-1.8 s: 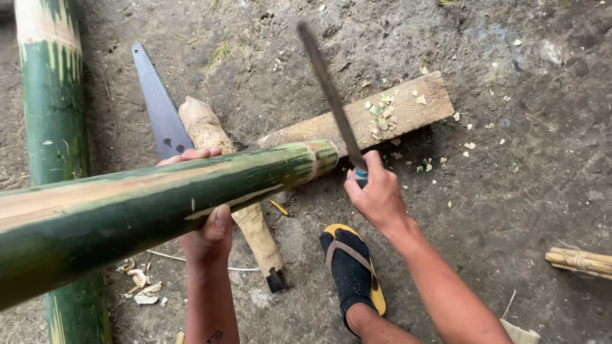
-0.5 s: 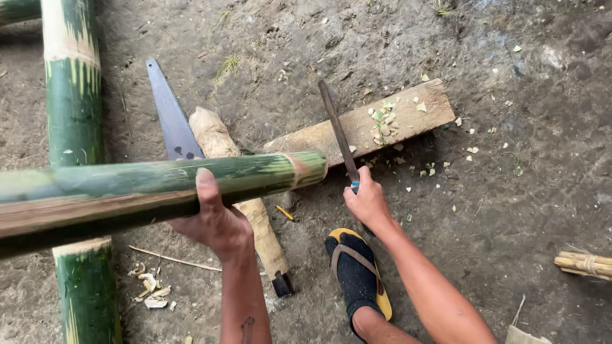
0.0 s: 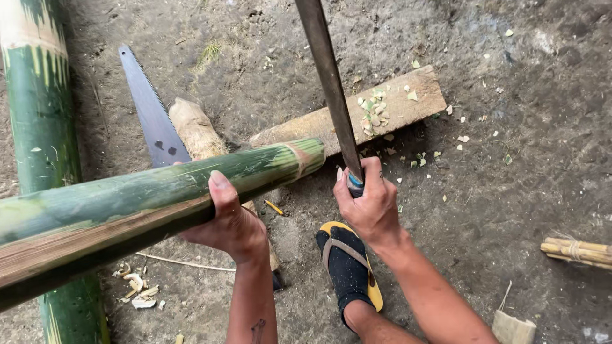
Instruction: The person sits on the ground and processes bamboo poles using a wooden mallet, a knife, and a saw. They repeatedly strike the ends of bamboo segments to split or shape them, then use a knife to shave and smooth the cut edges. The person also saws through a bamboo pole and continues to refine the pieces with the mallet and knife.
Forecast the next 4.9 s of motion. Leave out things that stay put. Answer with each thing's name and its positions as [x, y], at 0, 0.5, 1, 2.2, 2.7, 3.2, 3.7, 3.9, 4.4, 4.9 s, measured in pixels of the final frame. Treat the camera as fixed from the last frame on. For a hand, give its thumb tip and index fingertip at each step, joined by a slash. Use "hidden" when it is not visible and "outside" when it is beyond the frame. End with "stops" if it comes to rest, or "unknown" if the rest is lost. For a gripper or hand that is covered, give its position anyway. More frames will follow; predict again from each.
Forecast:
short green bamboo segment: [167, 205] [164, 210] [167, 207] [161, 218] [160, 219] [169, 220] [163, 215] [157, 213] [156, 199] [152, 221]
machete with blue-banded handle: [338, 110] [341, 110] [344, 112] [325, 145] [320, 142] [330, 151] [323, 145] [333, 116] [330, 142] [310, 133]
left hand: [215, 181]/[177, 175] [229, 180]/[184, 171] [225, 182]/[179, 170] [235, 194]/[186, 172] [248, 197]/[191, 171] [233, 199]/[189, 174] [224, 189]/[179, 172] [221, 182]/[181, 175] [229, 195]/[174, 157] [236, 194]/[179, 172]
right hand: [342, 179]/[354, 178] [339, 177]/[347, 177] [342, 180]/[351, 179] [334, 177]/[343, 169] [331, 183]/[339, 175] [337, 185]/[345, 175] [335, 184]/[344, 177] [336, 182]/[345, 182] [338, 186]/[348, 179] [319, 179]/[325, 176]

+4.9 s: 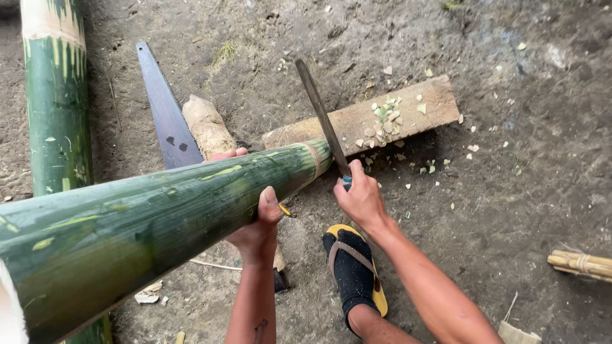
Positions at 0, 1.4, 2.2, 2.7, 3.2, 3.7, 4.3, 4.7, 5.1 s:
short green bamboo segment: [186, 212] [182, 200] [180, 203] [190, 202] [190, 207] [193, 205] [189, 206] [179, 188] [202, 205]
machete with blue-banded handle: [329, 134] [338, 136] [362, 102] [361, 108] [355, 122] [354, 118] [366, 113] [337, 152] [355, 126]
left hand: [266, 190]/[212, 167] [257, 181]/[210, 156] [251, 186]/[205, 160] [256, 195]/[209, 159] [261, 202]/[213, 160] [262, 205]/[215, 160] [258, 200]/[213, 161] [227, 192]/[184, 160] [266, 203]/[203, 162]
right hand: [336, 180]/[342, 177] [334, 182]/[344, 176] [354, 178]/[362, 178] [361, 180]/[368, 179] [361, 187]/[368, 184] [360, 184]/[370, 180] [352, 183]/[359, 183] [341, 191]/[350, 186] [359, 185]/[370, 184]

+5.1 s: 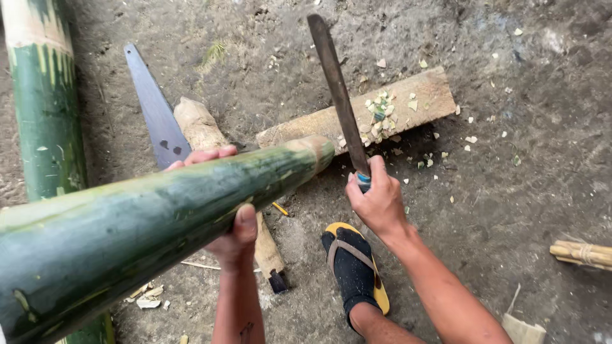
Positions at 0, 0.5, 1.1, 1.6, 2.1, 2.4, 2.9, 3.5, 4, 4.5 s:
short green bamboo segment: [182, 212] [205, 226] [192, 229] [198, 223] [197, 214] [199, 217] [204, 212] [197, 220] [196, 213] [199, 210]
machete with blue-banded handle: [346, 117] [336, 129] [349, 110] [348, 120] [345, 116] [335, 122] [341, 123] [339, 138] [333, 135] [336, 127]
left hand: [249, 206]/[181, 165] [260, 235]/[201, 184] [245, 233]/[192, 181] [239, 236]/[188, 180] [244, 222]/[189, 170] [253, 216]/[193, 169] [252, 213]/[198, 168] [257, 218]/[196, 171] [243, 215]/[192, 170] [245, 206]/[188, 173]
right hand: [352, 178]/[363, 177] [348, 176]/[354, 173] [359, 173]/[367, 172] [361, 178]/[372, 170] [359, 172]/[370, 164] [343, 172]/[352, 168] stops

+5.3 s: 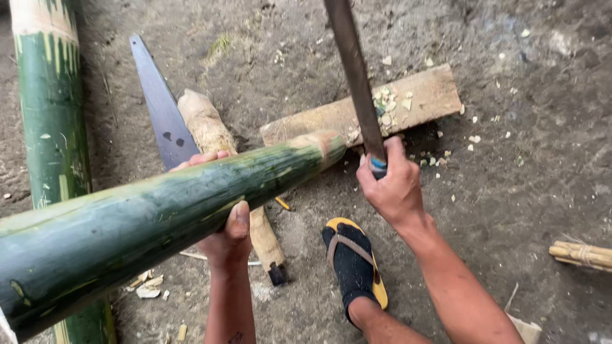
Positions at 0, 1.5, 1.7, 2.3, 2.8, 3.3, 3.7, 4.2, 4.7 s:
short green bamboo segment: [196, 203] [199, 198] [205, 197] [211, 200] [212, 201] [208, 198] [201, 189] [210, 177] [171, 163]
machete with blue-banded handle: [361, 96] [351, 103] [346, 107] [342, 128] [346, 117] [347, 125] [350, 124] [351, 131] [353, 136]
left hand: [244, 206]/[191, 169] [253, 189]/[203, 158] [261, 191]/[204, 158] [271, 194]/[224, 159] [272, 188]/[217, 164] [266, 188]/[216, 162] [254, 180]/[206, 163] [264, 172]/[215, 148] [209, 180]/[190, 175]
right hand: [367, 168]/[375, 168] [357, 170]/[367, 169] [353, 162]/[362, 160] [351, 169]/[361, 162] [350, 166]/[359, 160] [352, 166]/[363, 160] [355, 170]/[365, 162] [357, 174]/[367, 164] [296, 236]/[304, 191]

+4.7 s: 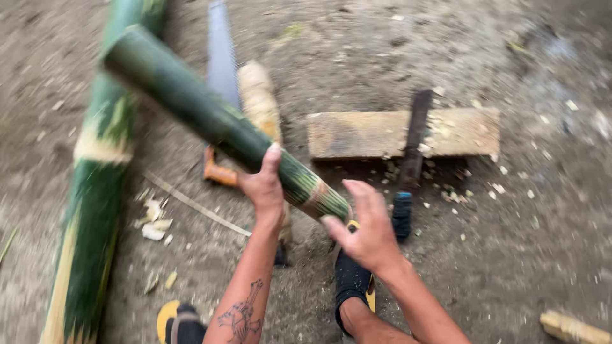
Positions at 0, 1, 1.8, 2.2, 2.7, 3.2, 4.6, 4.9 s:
short green bamboo segment: [229, 129] [170, 142] [293, 152] stops
hand saw with orange and black handle: [223, 81] [223, 81] [223, 81] [223, 81] [223, 81] [222, 112] [117, 286] [125, 288]
long green bamboo pole: [127, 14] [127, 14] [127, 14] [127, 14] [63, 208] [93, 197] [66, 208] [69, 211]
left hand: [275, 147]/[256, 139] [116, 325]/[113, 286] [215, 257]/[217, 244] [109, 323]/[97, 313] [109, 342]/[68, 332] [137, 324]/[86, 328] outside outside
right hand: [331, 223]/[351, 185] [98, 293]/[128, 258] [243, 241]/[246, 218] [131, 316]/[124, 304] [140, 272]/[137, 264] [186, 198]/[190, 185] outside outside

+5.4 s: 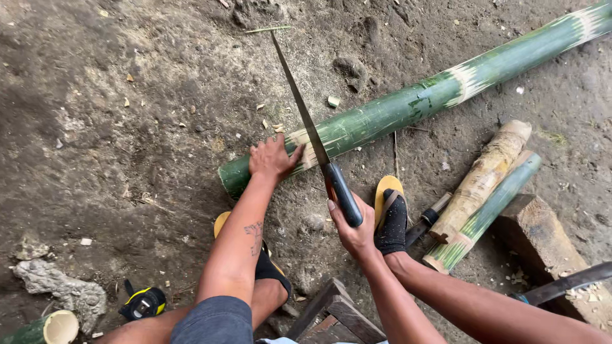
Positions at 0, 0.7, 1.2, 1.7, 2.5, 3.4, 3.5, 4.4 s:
hand saw with orange and black handle: [314, 137] [319, 156] [323, 169] [323, 171] [317, 152] [336, 204] [336, 205] [325, 185]
long green bamboo pole: [464, 82] [469, 79] [465, 80] [458, 80] [459, 75] [458, 65] [452, 71] [455, 84]
left hand: [306, 144]/[281, 143] [305, 143]/[280, 140] [304, 145]/[280, 138] [301, 145]/[277, 137] [299, 179]/[278, 135] stops
right hand: [333, 206]/[337, 205] [341, 226]/[343, 214] [340, 238]/[342, 230] [345, 228]/[341, 216] [339, 207]/[338, 203] [368, 282]/[367, 274] [366, 266]/[361, 249] [349, 252]/[349, 232]

